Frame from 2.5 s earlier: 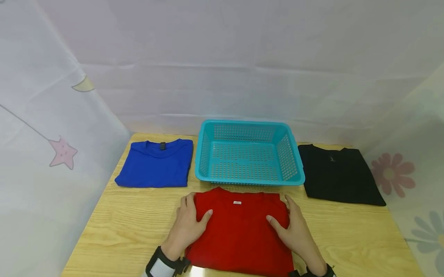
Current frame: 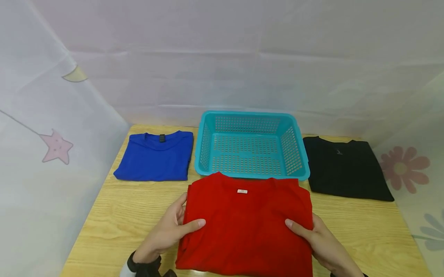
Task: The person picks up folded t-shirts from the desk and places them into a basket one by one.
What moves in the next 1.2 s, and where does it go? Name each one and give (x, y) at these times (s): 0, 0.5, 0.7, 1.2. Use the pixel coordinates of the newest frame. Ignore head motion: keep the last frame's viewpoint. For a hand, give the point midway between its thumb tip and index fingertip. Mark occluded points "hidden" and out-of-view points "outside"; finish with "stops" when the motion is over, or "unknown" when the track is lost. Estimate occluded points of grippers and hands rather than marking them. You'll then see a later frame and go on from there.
red folded t-shirt: (246, 226) (252, 210) (252, 204) (252, 189)
left hand: (206, 206) (210, 188) (211, 182) (213, 168)
right hand: (291, 219) (298, 202) (298, 195) (298, 179)

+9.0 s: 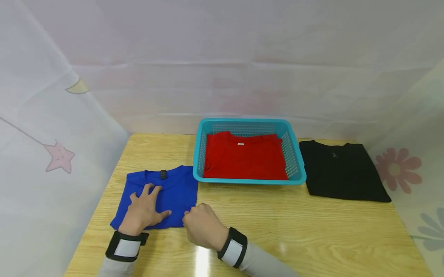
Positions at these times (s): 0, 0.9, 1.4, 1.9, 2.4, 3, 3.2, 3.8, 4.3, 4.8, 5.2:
blue folded t-shirt: (157, 198) (167, 221) (172, 224) (185, 228) (199, 230) (219, 231) (224, 231) (231, 231) stops
left hand: (169, 201) (180, 223) (187, 227) (198, 232) (205, 235) (213, 233) (216, 236) (207, 214) (202, 209) (200, 209) (205, 213)
right hand: (193, 227) (180, 228) (187, 230) (201, 234) (214, 231) (234, 233) (238, 233) (247, 229) (273, 213) (280, 214) (272, 218)

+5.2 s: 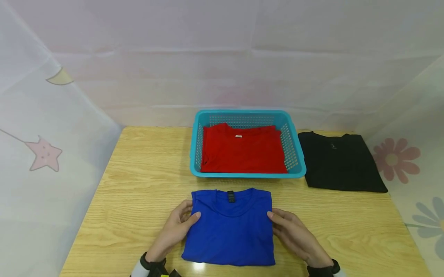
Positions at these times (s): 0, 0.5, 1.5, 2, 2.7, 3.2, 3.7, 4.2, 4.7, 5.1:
blue folded t-shirt: (230, 227) (231, 228) (240, 225) (243, 218) (241, 205) (240, 198) (239, 194) (241, 187) (242, 181) (242, 176)
left hand: (204, 209) (209, 209) (213, 206) (214, 200) (211, 185) (211, 179) (210, 173) (210, 166) (213, 163) (213, 157)
right hand: (272, 213) (260, 214) (278, 210) (282, 203) (280, 191) (278, 185) (277, 182) (278, 176) (280, 170) (278, 164)

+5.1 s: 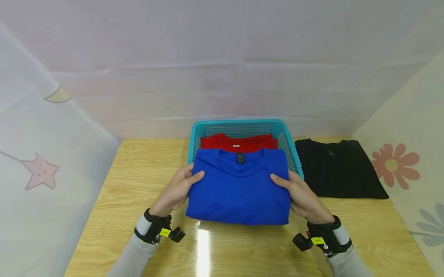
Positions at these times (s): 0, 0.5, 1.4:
blue folded t-shirt: (239, 186) (240, 182) (241, 169)
left hand: (209, 168) (211, 165) (215, 153)
right hand: (275, 173) (274, 166) (277, 153)

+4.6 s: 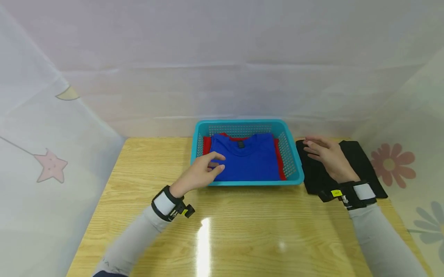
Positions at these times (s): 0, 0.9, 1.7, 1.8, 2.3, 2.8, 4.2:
black folded t-shirt: (341, 169) (339, 172) (344, 185) (344, 187) (346, 199) (345, 207) (330, 228)
left hand: (229, 165) (234, 211) (229, 214) (230, 214) (230, 216) (230, 216) (301, 234)
right hand: (313, 140) (320, 170) (322, 184) (323, 186) (322, 197) (321, 204) (315, 224)

